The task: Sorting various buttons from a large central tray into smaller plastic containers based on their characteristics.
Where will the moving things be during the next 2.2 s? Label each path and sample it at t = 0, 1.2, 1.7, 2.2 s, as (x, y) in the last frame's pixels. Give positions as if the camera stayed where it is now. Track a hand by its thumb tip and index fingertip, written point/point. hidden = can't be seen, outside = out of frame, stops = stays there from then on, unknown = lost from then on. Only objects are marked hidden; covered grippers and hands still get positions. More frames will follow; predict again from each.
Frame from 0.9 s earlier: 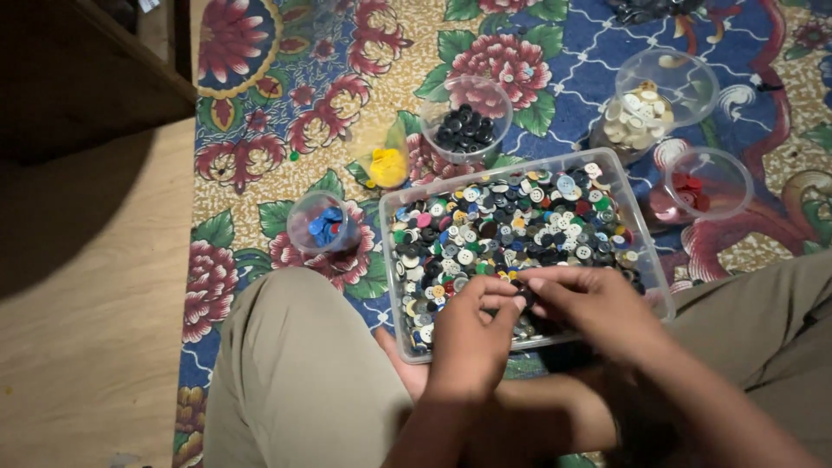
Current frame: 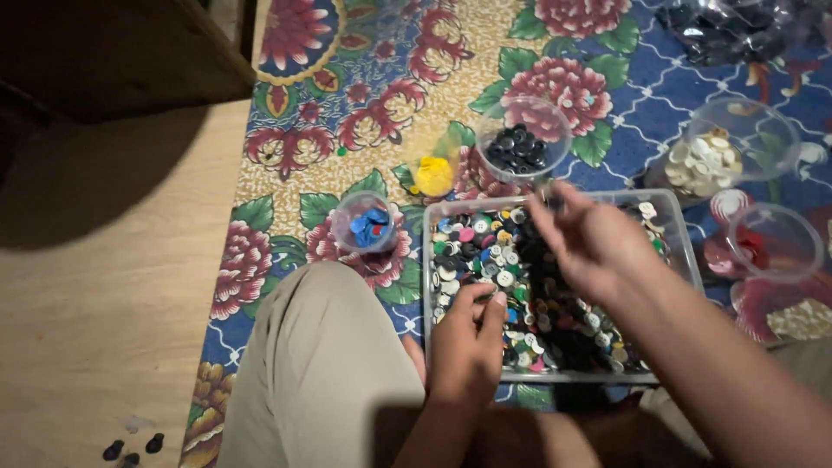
bunch of dark buttons: (484, 299) (498, 315) (497, 326) (490, 328)
left hand: (499, 299)/(499, 296) (499, 328)/(506, 303) (502, 337)/(512, 323) (498, 337)/(506, 323)
right hand: (566, 218)/(556, 185) (547, 350)/(501, 319) (592, 254)/(598, 246) (606, 268)/(597, 264)

